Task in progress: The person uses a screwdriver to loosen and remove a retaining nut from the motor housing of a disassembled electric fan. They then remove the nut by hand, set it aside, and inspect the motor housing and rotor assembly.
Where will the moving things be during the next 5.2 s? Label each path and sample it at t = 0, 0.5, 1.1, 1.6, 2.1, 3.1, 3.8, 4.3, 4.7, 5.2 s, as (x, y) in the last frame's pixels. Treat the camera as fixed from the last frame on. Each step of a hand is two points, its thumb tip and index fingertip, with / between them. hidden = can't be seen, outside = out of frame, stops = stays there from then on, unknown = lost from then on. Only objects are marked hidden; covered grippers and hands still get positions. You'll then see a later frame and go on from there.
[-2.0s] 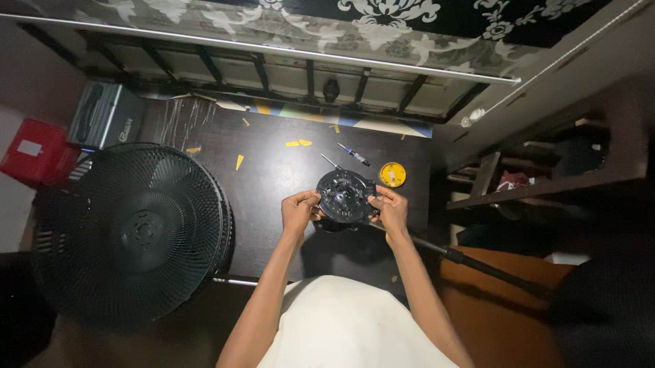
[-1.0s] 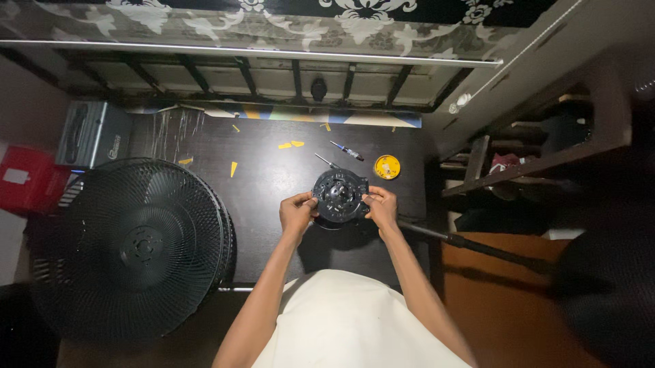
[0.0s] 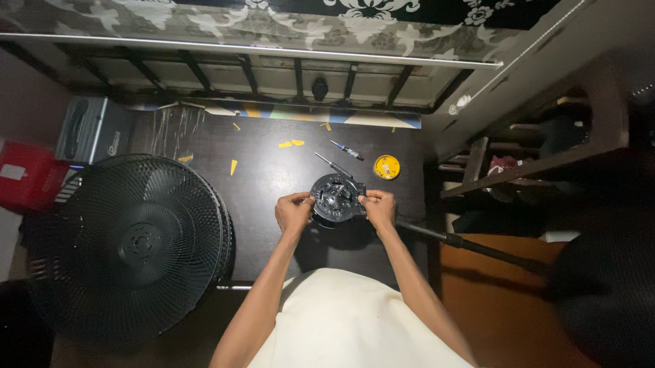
left hand: (312, 198)/(308, 195) (311, 202)/(307, 200) (327, 229)/(306, 196) (322, 226)/(312, 196) (316, 196)/(313, 192) (317, 194)/(312, 194) (321, 209)/(310, 197) (321, 206)/(307, 189) (329, 210)/(310, 198) (328, 210)/(309, 207)
right hand: (360, 198)/(362, 195) (359, 202)/(371, 191) (341, 199)/(340, 193) (339, 202)/(338, 197) (337, 212)/(338, 196) (359, 195)/(363, 191) (362, 202)/(364, 196) (361, 219)/(367, 195) (359, 221)/(370, 194) (379, 213)/(384, 214)

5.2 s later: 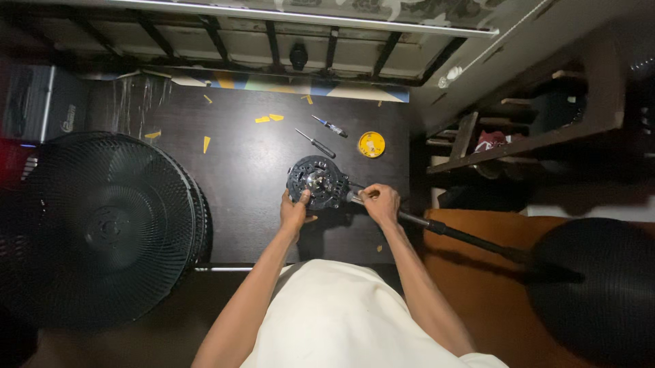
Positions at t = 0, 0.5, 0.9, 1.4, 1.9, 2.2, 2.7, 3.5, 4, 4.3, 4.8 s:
fan stand with motor: (416, 220) (415, 222) (414, 232) (413, 238) (406, 236) stops
left hand: (308, 190)/(289, 187) (307, 191)/(283, 181) (306, 182)/(287, 171) (310, 177)/(291, 165) (309, 184)/(289, 169) (308, 185)/(287, 170) (304, 182)/(287, 168) (311, 186)/(288, 167) stops
right hand: (361, 192)/(366, 193) (354, 197)/(366, 209) (353, 197)/(365, 208) (354, 195)/(367, 210) (327, 199)/(338, 171) (324, 200)/(340, 168) (360, 190)/(363, 170) (355, 186)/(357, 181) (352, 187)/(357, 179) stops

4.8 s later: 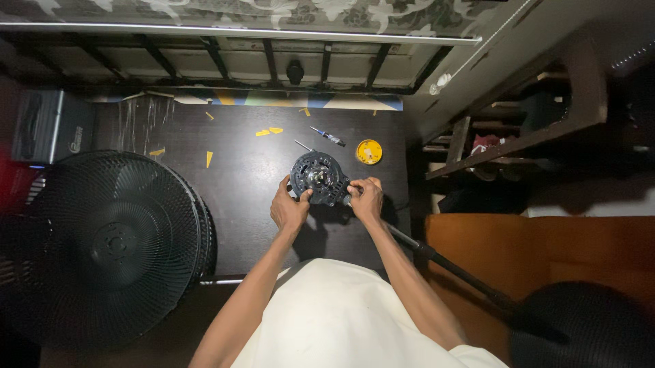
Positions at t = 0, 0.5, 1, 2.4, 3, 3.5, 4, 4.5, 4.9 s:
round yellow screw dish: (368, 152) (368, 152) (368, 152) (368, 144) (278, 162) (230, 205) (229, 212) stops
left hand: (311, 192)/(288, 177) (308, 192)/(290, 168) (288, 184)/(287, 179) (311, 197)/(305, 191) (268, 187)/(269, 182) (225, 242)/(218, 226) (243, 252)/(223, 228) (236, 251)/(232, 223) (233, 255)/(231, 225)
right hand: (349, 188)/(352, 184) (320, 200)/(330, 174) (338, 185)/(342, 177) (361, 157)/(377, 131) (277, 178)/(285, 140) (228, 218)/(234, 192) (253, 230)/(255, 215) (244, 223)/(245, 215) (240, 220)/(244, 214)

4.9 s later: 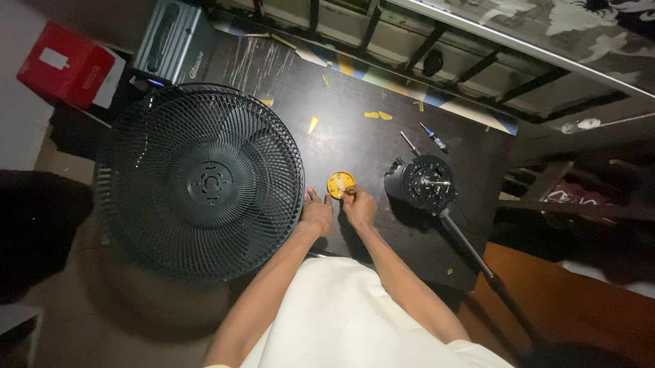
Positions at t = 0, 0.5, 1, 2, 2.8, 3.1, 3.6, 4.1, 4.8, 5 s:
right hand: (345, 195)/(348, 190) (345, 188)/(345, 183) (333, 181)/(334, 176) (366, 195)/(370, 194) (335, 183)/(337, 178) (329, 182)/(330, 179) (364, 192)/(368, 194) (363, 196)/(367, 195) (344, 173)/(350, 175) (346, 181)/(349, 176)

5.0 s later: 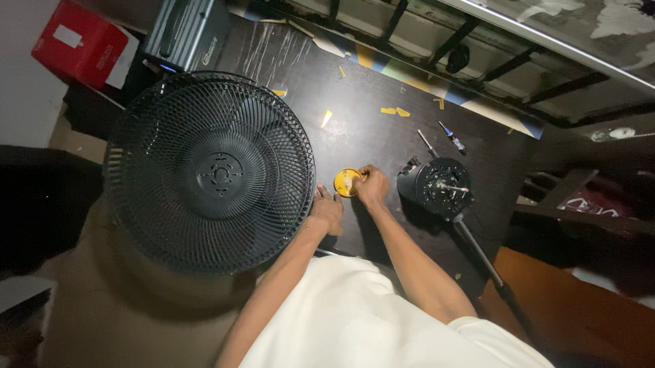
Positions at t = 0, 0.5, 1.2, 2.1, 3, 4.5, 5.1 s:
left hand: (334, 231)/(333, 192) (331, 228)/(332, 192) (334, 231)/(333, 191) (332, 230)/(333, 191) (330, 229)/(334, 192) (330, 227)/(331, 189) (389, 188)/(393, 190)
right hand: (357, 178)/(361, 172) (363, 179)/(364, 175) (357, 179)/(356, 173) (357, 179)/(359, 179) (359, 181)/(363, 178) (341, 187)/(343, 181) (401, 185)/(404, 184)

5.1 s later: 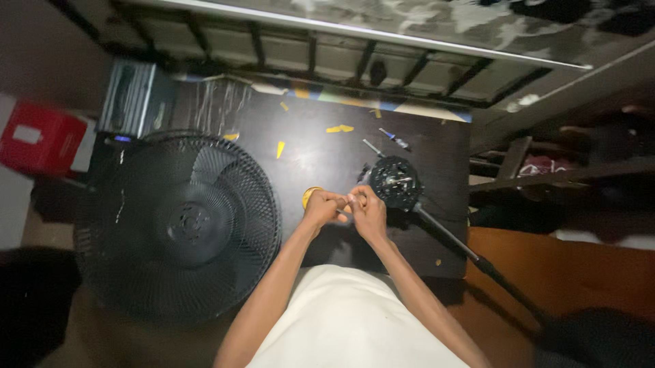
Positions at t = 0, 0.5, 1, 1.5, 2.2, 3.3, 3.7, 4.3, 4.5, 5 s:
small metal screw: (348, 198) (406, 205) (411, 208) (413, 209) (421, 188) (415, 186) (415, 186) hidden hidden hidden
left hand: (344, 201)/(350, 203) (398, 201)/(400, 205) (402, 205)/(407, 210) (404, 207)/(407, 213) (396, 187)/(393, 172) (406, 189)/(411, 177) (408, 182)/(410, 178) stops
right hand: (351, 196)/(354, 194) (409, 204)/(408, 205) (420, 209)/(417, 208) (424, 209)/(422, 209) (424, 188)/(423, 189) (418, 187)/(418, 189) (419, 187)/(419, 190) (419, 172)/(418, 170) stops

